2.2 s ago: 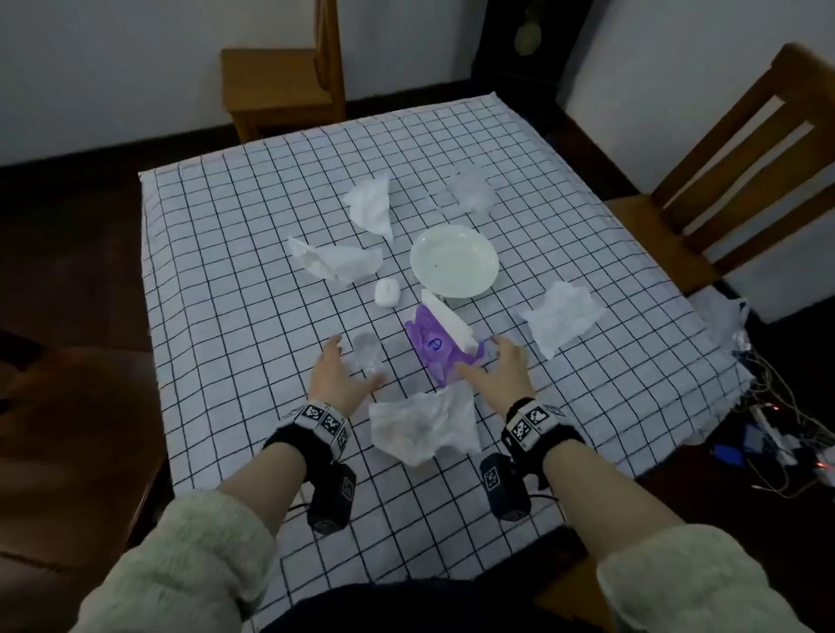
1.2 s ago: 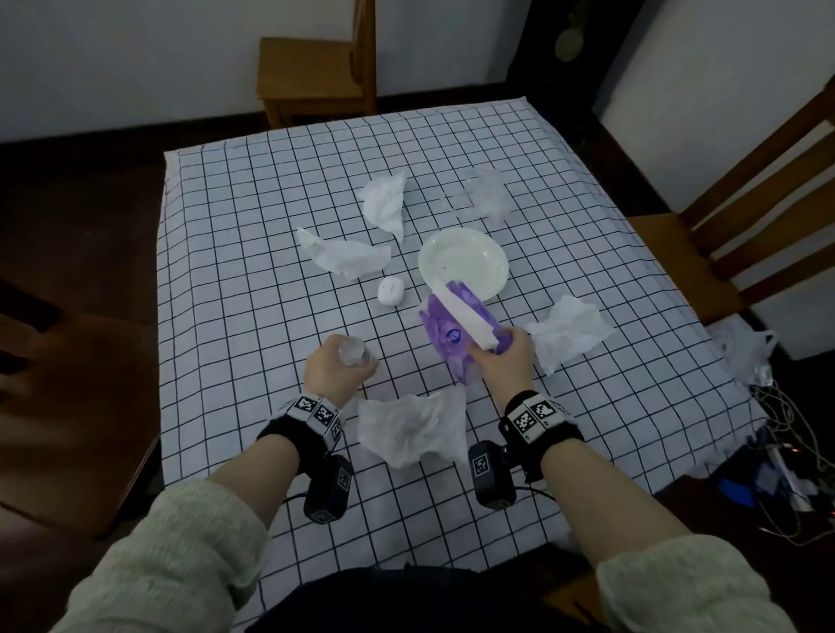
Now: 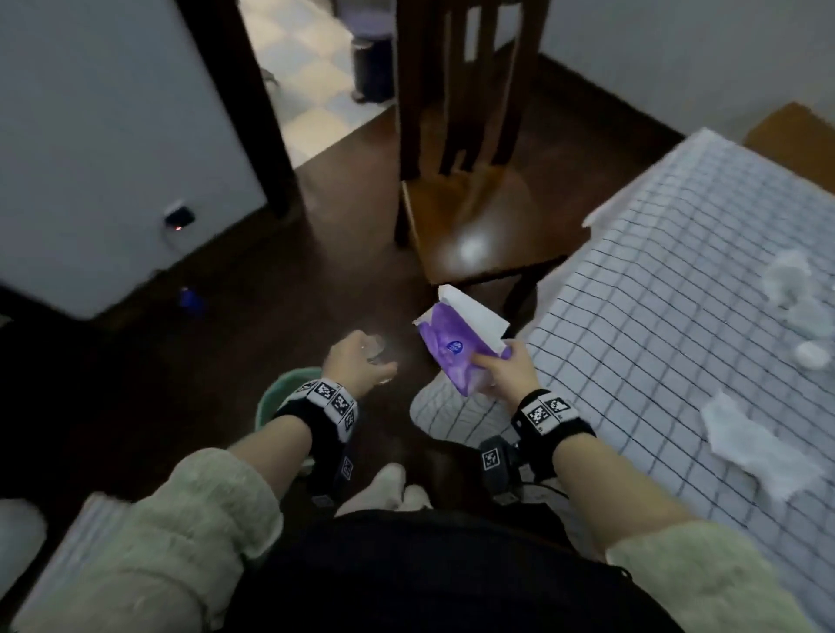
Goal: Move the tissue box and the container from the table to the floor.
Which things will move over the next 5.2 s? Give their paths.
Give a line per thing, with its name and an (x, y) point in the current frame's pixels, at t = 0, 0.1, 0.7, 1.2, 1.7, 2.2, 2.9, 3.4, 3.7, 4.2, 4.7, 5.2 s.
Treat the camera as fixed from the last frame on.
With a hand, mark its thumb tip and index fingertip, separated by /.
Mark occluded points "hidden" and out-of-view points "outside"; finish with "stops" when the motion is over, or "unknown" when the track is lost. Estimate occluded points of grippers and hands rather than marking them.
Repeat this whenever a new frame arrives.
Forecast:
purple tissue pack: (459, 339) (426, 341) (202, 455) outside outside outside outside outside outside outside outside outside
small clear container: (374, 347) (334, 366) (52, 619) outside outside outside outside outside outside outside outside outside
left hand: (396, 364)/(373, 357) (362, 377)/(338, 373) (124, 562)/(114, 589) outside outside outside outside outside outside outside outside outside
right hand: (466, 357)/(485, 355) (436, 358)/(453, 350) (219, 463)/(239, 428) outside outside outside outside outside outside outside outside outside

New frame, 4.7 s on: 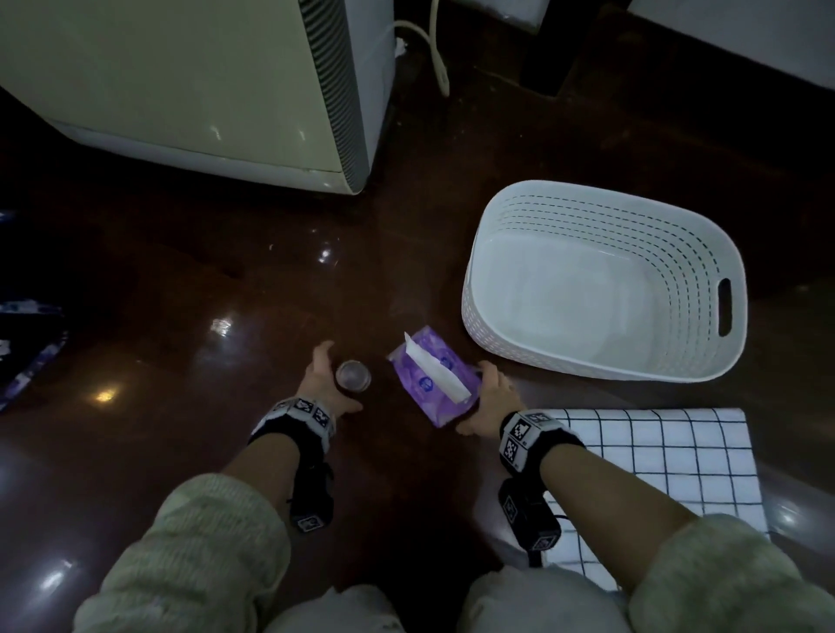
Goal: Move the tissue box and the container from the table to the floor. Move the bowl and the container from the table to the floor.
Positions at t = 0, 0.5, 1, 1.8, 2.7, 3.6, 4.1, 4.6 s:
left hand: (358, 412)/(329, 346) (357, 441)/(376, 418) unknown
right hand: (455, 426)/(481, 365) (783, 574)/(728, 520) unknown

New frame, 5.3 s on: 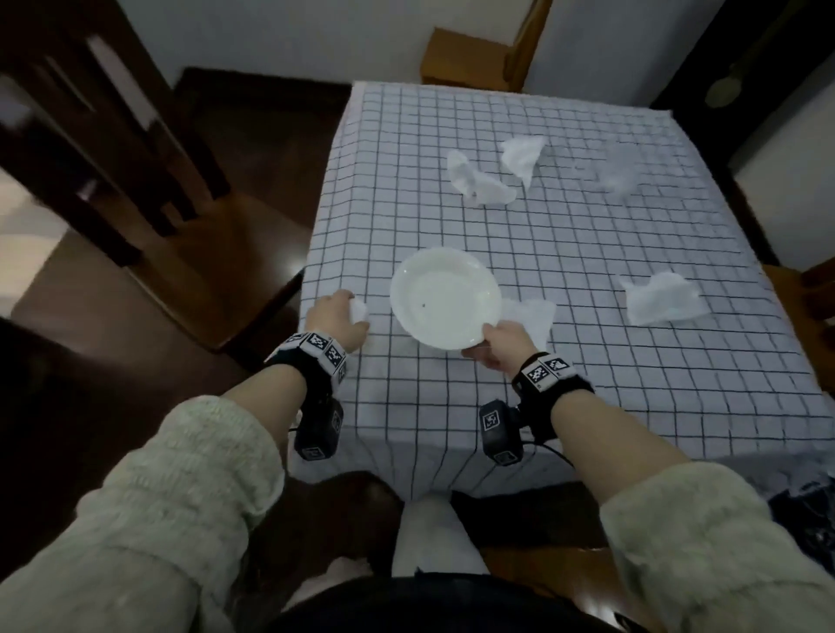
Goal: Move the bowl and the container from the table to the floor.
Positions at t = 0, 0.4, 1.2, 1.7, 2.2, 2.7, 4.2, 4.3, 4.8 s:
white bowl: (445, 298) (255, 390) outside outside outside outside outside outside outside
small white container: (357, 309) (155, 479) outside outside hidden hidden outside outside outside
left hand: (366, 323)/(348, 296) (173, 491)/(142, 476) outside outside unknown
right hand: (483, 330)/(476, 329) (310, 397)/(306, 400) outside outside outside outside outside outside outside

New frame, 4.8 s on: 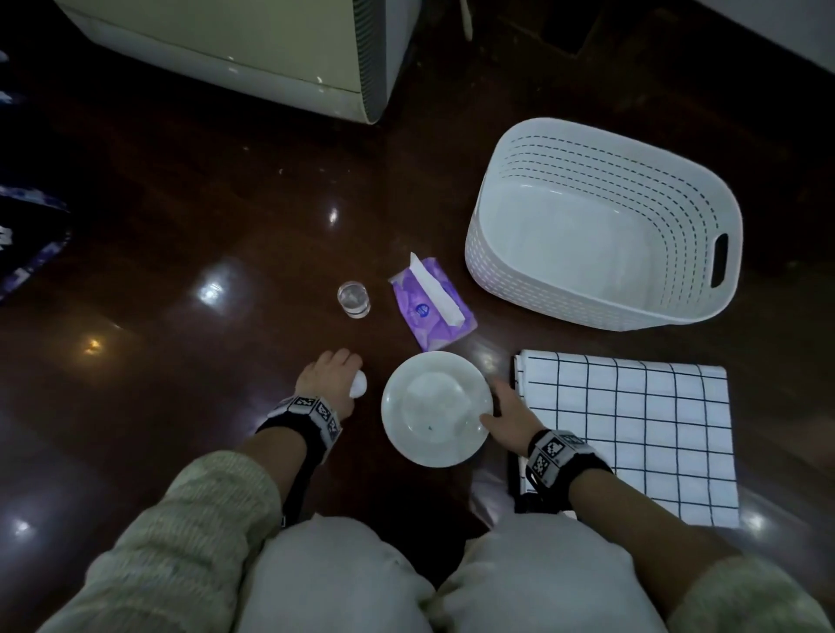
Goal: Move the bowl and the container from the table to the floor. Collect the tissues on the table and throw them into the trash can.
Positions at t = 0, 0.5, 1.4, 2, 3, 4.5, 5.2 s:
left hand: (347, 393)/(358, 361) (351, 393)/(356, 383) unknown
right hand: (481, 417)/(483, 385) (538, 396)/(527, 373) unknown

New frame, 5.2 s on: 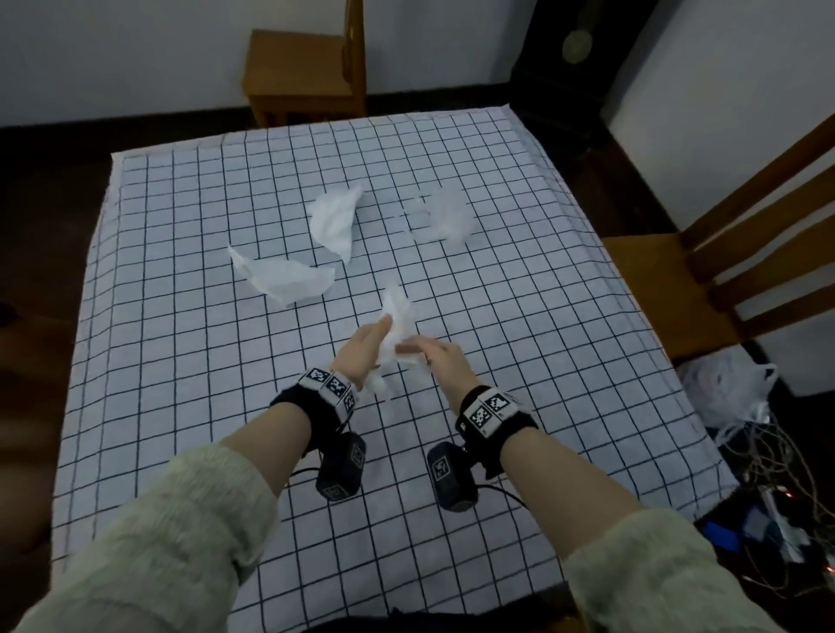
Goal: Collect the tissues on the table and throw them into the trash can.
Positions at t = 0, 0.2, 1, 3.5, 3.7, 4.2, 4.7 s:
crumpled white tissue: (378, 382) (364, 362) hidden outside outside outside outside
crumpled white tissue: (397, 326) (366, 324) hidden hidden hidden hidden hidden
left hand: (392, 317)/(388, 333) (364, 309)/(360, 333) (315, 274)/(310, 280) outside outside outside outside
right hand: (413, 339)/(396, 350) (384, 325)/(371, 341) (434, 228)/(444, 198) outside outside outside outside

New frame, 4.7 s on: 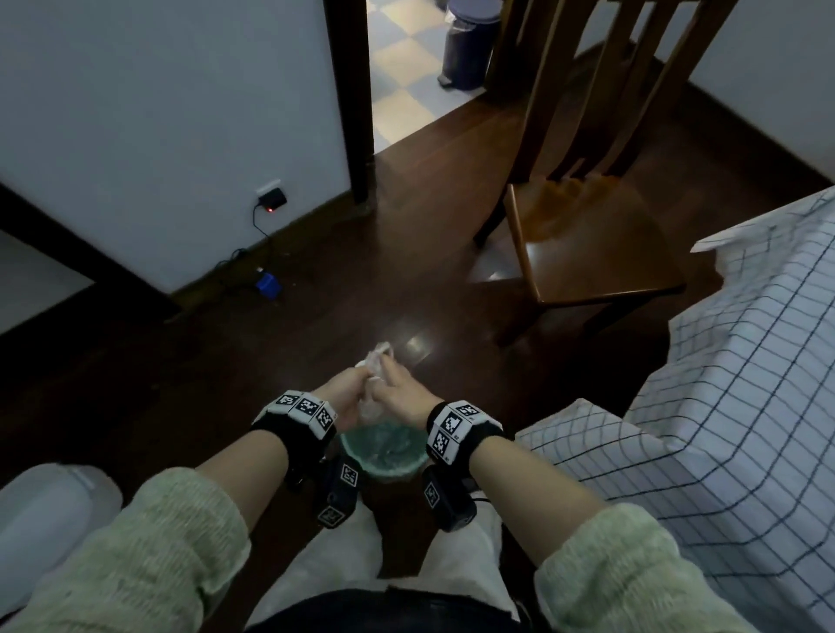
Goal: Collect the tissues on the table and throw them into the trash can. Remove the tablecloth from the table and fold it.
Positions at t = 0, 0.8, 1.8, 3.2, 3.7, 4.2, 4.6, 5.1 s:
crumpled white tissue: (374, 369) (412, 445) (389, 397) hidden hidden hidden hidden hidden
white checked tablecloth: (744, 411) (744, 411) (744, 411) (744, 411) (744, 411) outside outside outside
left hand: (385, 370)/(401, 379) (351, 422)/(355, 425) (370, 393)/(374, 397) (711, 459)/(691, 430) (673, 475)/(647, 427) (672, 469)/(658, 455) (673, 475)/(663, 471) (716, 472)/(713, 486)
right hand: (365, 388)/(371, 359) (421, 445)/(423, 437) (420, 412)/(423, 404) (774, 557)/(748, 552) (739, 550)/(715, 540) (719, 531)/(698, 523) (707, 540)/(686, 529) (717, 563)/(696, 549)

